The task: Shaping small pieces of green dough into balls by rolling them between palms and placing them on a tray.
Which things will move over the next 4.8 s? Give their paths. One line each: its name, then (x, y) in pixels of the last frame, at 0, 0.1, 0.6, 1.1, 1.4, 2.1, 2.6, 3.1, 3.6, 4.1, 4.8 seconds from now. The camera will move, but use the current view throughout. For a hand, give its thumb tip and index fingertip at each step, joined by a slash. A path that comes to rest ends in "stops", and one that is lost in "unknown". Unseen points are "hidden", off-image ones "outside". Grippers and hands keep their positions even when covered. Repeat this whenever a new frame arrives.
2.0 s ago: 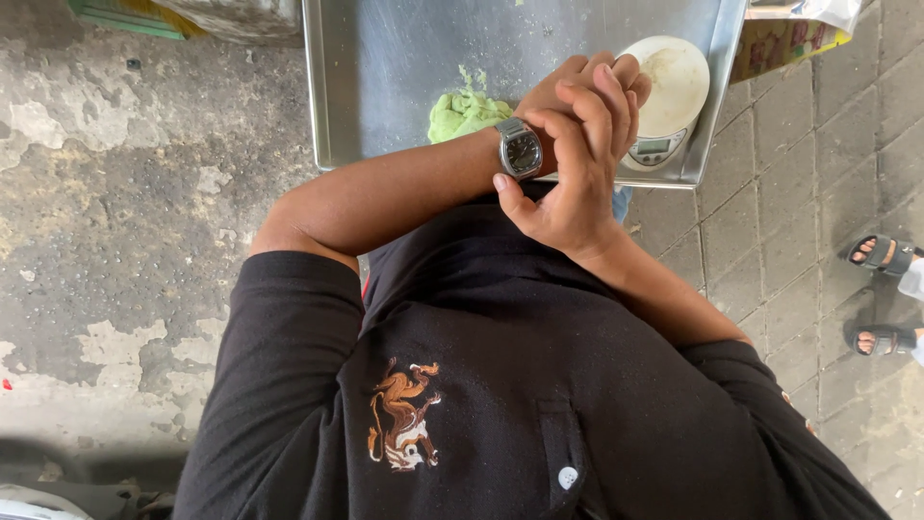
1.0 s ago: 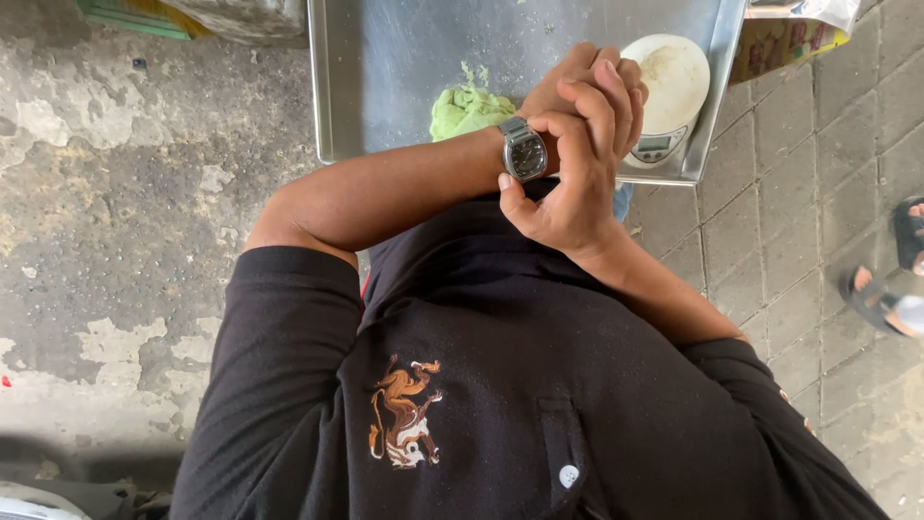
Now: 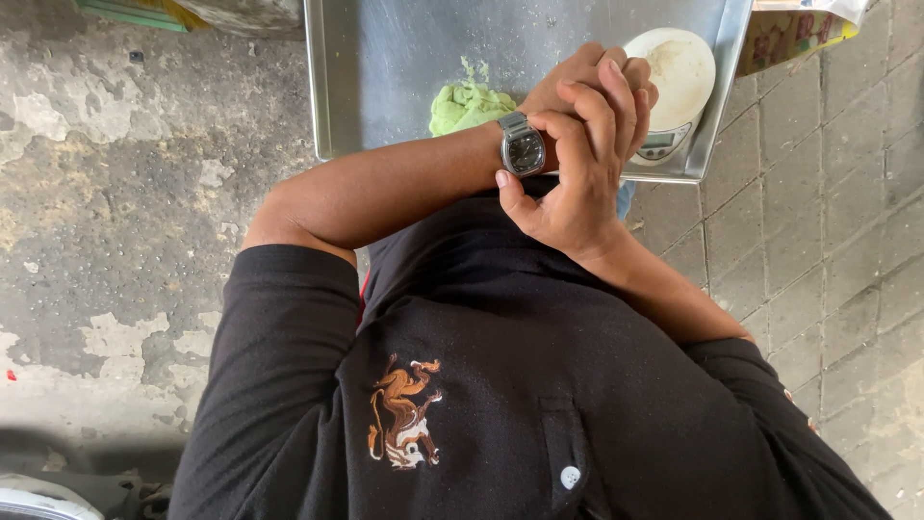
left hand: (623, 103)/(610, 109) (620, 100)/(610, 113) (639, 101)/(630, 123) (643, 104)/(625, 124) (643, 110)/(613, 118) (644, 113)/(619, 124) (625, 110)/(615, 122) (636, 108)/(623, 124) (648, 112)/(618, 118) stops

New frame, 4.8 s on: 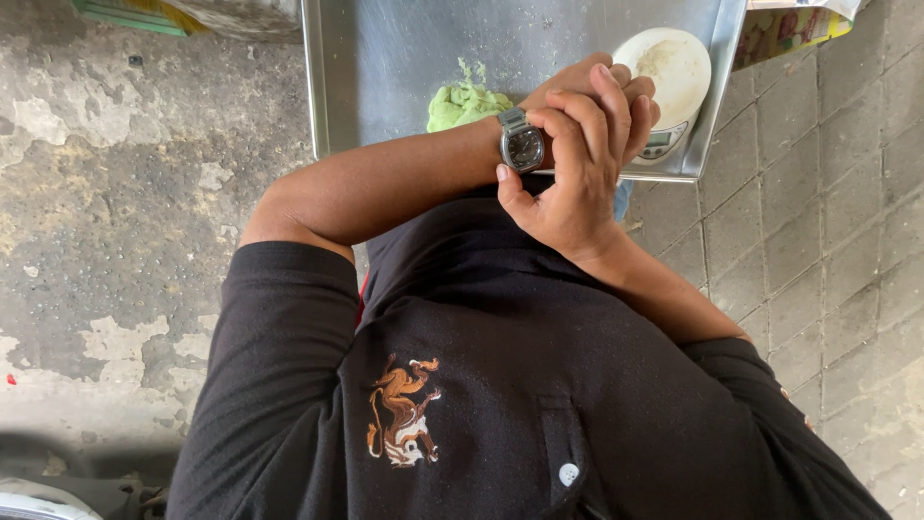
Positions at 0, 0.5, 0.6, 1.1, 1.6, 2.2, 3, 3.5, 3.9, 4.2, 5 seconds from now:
small piece of green dough: hidden hidden hidden hidden hidden hidden hidden hidden (575, 105) (572, 97) (544, 123)
left hand: (645, 113)/(618, 118) (628, 112)/(606, 125) (628, 112)/(608, 126) (623, 103)/(610, 103) (624, 75)/(621, 72) (626, 70)/(631, 54) (591, 85)/(607, 80) (607, 84)/(594, 25) (568, 73)/(587, 76) (567, 95)/(578, 96) (542, 118)/(545, 106)
right hand: (506, 160)/(531, 118) (498, 177)/(535, 115) (504, 180)/(542, 115) (509, 174)/(549, 134) (520, 171)/(560, 139) (531, 171)/(565, 154) (620, 101)/(630, 76) (557, 101)/(579, 68) (564, 104)/(578, 98) (571, 104)/(579, 99) (561, 132)/(556, 122)

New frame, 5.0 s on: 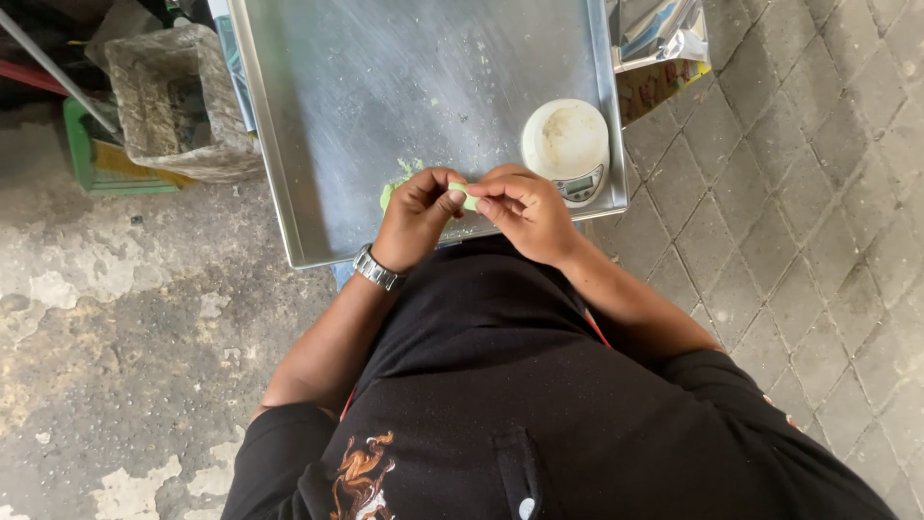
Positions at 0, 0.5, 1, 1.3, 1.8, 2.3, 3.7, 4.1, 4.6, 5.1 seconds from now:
small piece of green dough: (463, 195) (475, 199) (482, 195) (476, 193) (484, 202) (508, 165) (501, 194) (502, 192) (511, 166) (508, 158)
left hand: (463, 191)/(464, 182) (474, 194)/(474, 188) (486, 205)/(481, 191) (474, 194)/(477, 180) (473, 197)/(456, 157) (473, 212)/(469, 183) (459, 219)/(444, 187) (462, 222)/(442, 194) (468, 133)/(472, 135) (480, 131)/(478, 145)
right hand: (476, 199)/(470, 192) (475, 211)/(476, 179) (483, 198)/(485, 189) (486, 197)/(479, 189) (479, 209)/(474, 179) (501, 175)/(503, 155) (493, 199)/(492, 183) (501, 195)/(497, 185) (510, 175)/(514, 154) (499, 161)/(502, 153)

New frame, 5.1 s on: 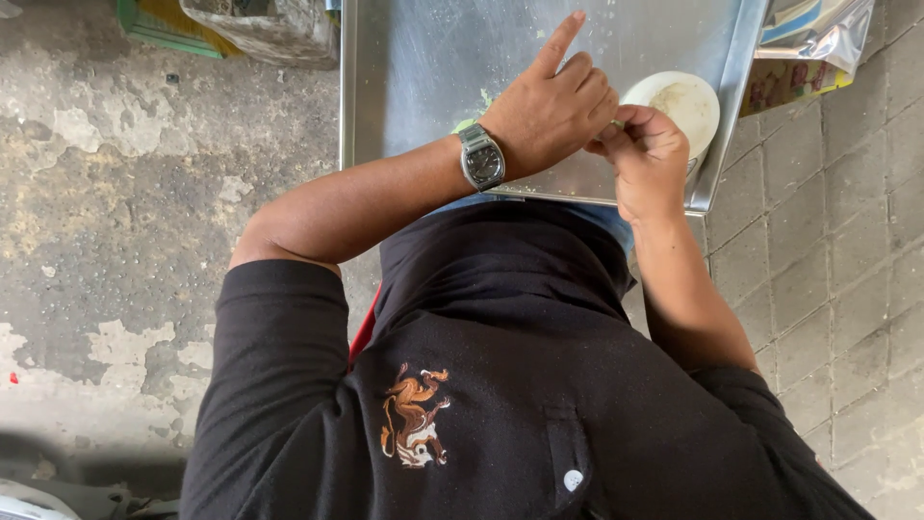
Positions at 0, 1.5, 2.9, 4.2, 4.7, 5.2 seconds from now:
small piece of green dough: (615, 126) (586, 128) (543, 127) hidden hidden (540, 136)
left hand: (599, 87)/(589, 102) (582, 138)/(586, 112) (554, 92)/(580, 71) (515, 165)/(578, 70) (505, 108)/(585, 87) (544, 139)/(560, 117)
right hand: (601, 126)/(609, 118) (591, 134)/(598, 116) (524, 139)/(549, 87) (472, 255)/(489, 115) (488, 225)/(507, 66) (550, 125)/(560, 96)

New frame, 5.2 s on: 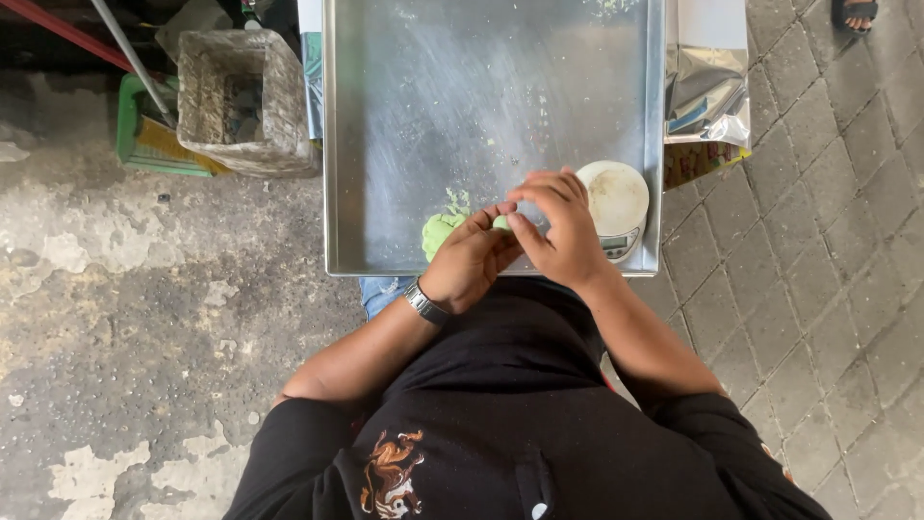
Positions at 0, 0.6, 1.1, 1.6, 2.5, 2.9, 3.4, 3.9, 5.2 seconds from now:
small piece of green dough: (501, 222) (513, 231) (505, 218) (511, 238) (505, 232) (508, 234) (522, 242) (507, 230) (526, 237)
left hand: (504, 225)/(515, 205) (514, 233)/(516, 224) (499, 216)/(506, 205) (498, 216)/(503, 205) (499, 228)/(500, 217) (512, 238)/(513, 222) (503, 224)/(514, 232) (503, 230)/(502, 224) (515, 243)/(520, 224)
right hand: (506, 215)/(511, 192) (522, 238)/(527, 227) (517, 227)/(522, 211) (505, 244)/(508, 221) (513, 245)/(511, 233) (508, 243)/(523, 224) (515, 245)/(522, 227) (520, 243)/(520, 234) (518, 245)/(524, 234)

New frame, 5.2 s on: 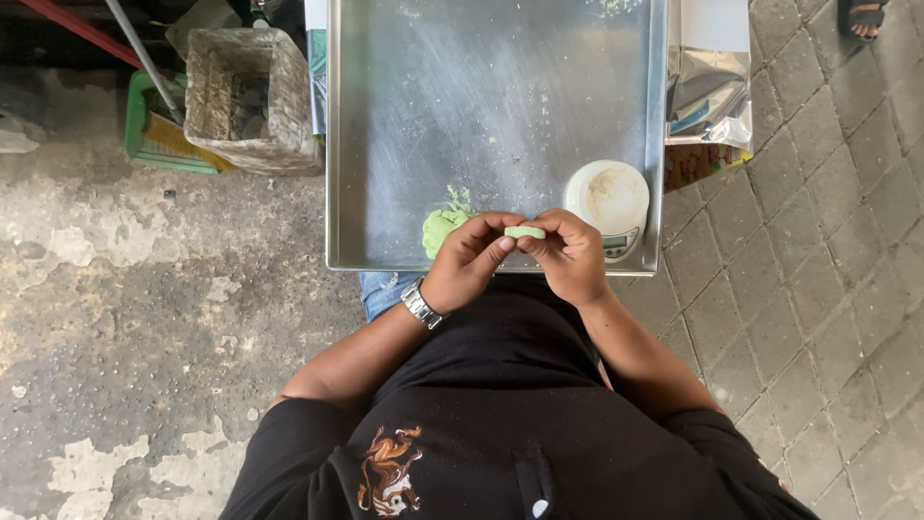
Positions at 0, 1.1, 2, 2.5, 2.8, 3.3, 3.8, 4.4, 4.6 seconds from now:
small piece of green dough: (524, 231) (509, 238) (509, 229) (512, 228) (515, 238) (503, 243) (520, 225) (508, 225) (505, 227)
left hand: (513, 237)/(519, 217) (500, 221)/(501, 207) (509, 227)/(512, 221) (505, 230)/(512, 230) (500, 221)/(506, 214) (483, 215)/(503, 230) (513, 236)/(510, 213) (490, 227)/(505, 218) (501, 232)/(504, 225)
right hand: (516, 238)/(523, 228) (505, 249)/(511, 220) (507, 240)/(508, 223) (514, 237)/(525, 212) (504, 251)/(511, 218) (501, 250)/(503, 219) (522, 229)/(521, 212) (511, 235)/(523, 217) (509, 236)/(525, 220)

